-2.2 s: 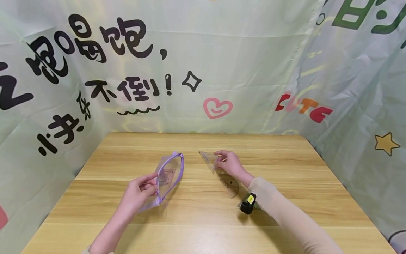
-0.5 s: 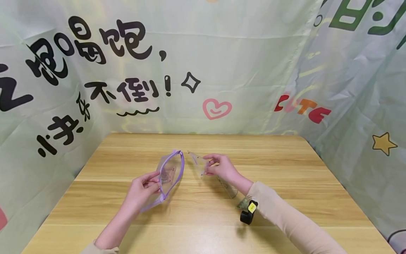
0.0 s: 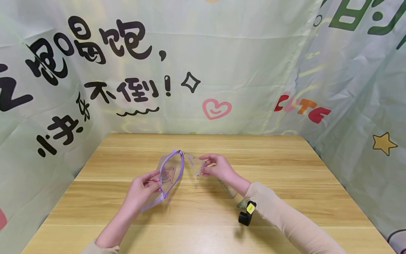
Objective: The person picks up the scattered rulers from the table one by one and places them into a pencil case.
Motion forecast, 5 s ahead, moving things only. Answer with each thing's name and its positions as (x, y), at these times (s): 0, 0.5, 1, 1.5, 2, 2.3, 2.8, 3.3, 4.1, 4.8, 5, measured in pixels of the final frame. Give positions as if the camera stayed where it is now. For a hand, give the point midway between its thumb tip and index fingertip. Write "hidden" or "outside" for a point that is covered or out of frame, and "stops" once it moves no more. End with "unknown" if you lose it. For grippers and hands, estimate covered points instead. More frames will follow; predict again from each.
clear triangle ruler: (196, 164) (194, 165) (190, 167) (185, 167) (180, 168) (179, 169) (176, 170) (173, 172) hidden hidden hidden
right hand: (203, 165) (201, 165) (197, 166) (192, 166) (189, 167) (187, 167) (184, 168) (182, 168) (187, 167) (195, 167) (198, 168)

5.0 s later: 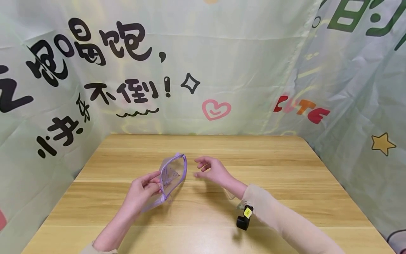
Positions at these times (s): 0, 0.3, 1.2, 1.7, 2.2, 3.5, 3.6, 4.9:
clear semicircular protractor: (230, 195) (230, 195) (230, 195) (230, 195) (230, 195) (230, 195) (230, 195) (229, 181)
right hand: (197, 169) (202, 170) (212, 174) (217, 175) (220, 176) (228, 181) (228, 181) (230, 184)

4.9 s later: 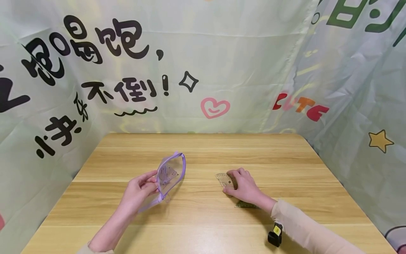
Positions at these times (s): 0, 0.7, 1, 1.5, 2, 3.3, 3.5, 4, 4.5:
clear semicircular protractor: (226, 182) (224, 182) (223, 182) (223, 182) (222, 182) (222, 182) (221, 182) (219, 182) (215, 179)
right hand: (229, 182) (230, 184) (229, 184) (228, 183) (228, 183) (231, 178) (229, 178) (228, 177) (225, 174)

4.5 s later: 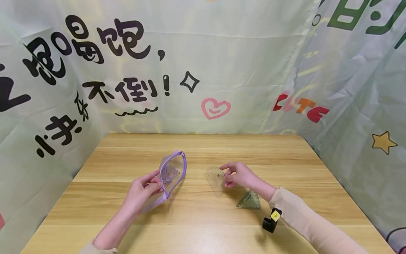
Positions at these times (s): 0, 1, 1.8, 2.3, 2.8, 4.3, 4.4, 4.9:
clear semicircular protractor: (216, 179) (206, 172) (198, 169) (194, 168) (189, 167) (177, 168) (176, 169) (175, 171)
right hand: (226, 175) (216, 168) (207, 165) (203, 163) (199, 163) (185, 166) stops

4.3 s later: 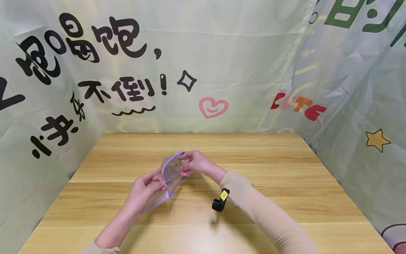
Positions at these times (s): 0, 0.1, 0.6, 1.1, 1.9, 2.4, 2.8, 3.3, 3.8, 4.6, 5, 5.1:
left hand: (164, 177) (164, 177) (164, 177) (164, 177) (164, 177) (164, 178) (165, 179) (163, 180) (159, 179) (158, 182) stops
right hand: (183, 165) (183, 166) (185, 166) (189, 166) (200, 166) (214, 168) (223, 172) (233, 175) (237, 183) (244, 193) (247, 197) (248, 197)

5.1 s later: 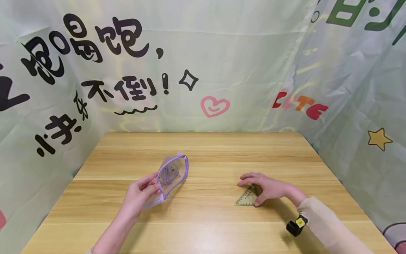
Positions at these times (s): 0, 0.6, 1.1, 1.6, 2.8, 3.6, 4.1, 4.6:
green translucent triangle ruler: (248, 198) (246, 195) (244, 194) (245, 193) (245, 190) (240, 188) (237, 188) (234, 183)
right hand: (250, 196) (249, 196) (248, 195) (249, 191) (249, 192) (246, 189) (244, 185) (241, 179)

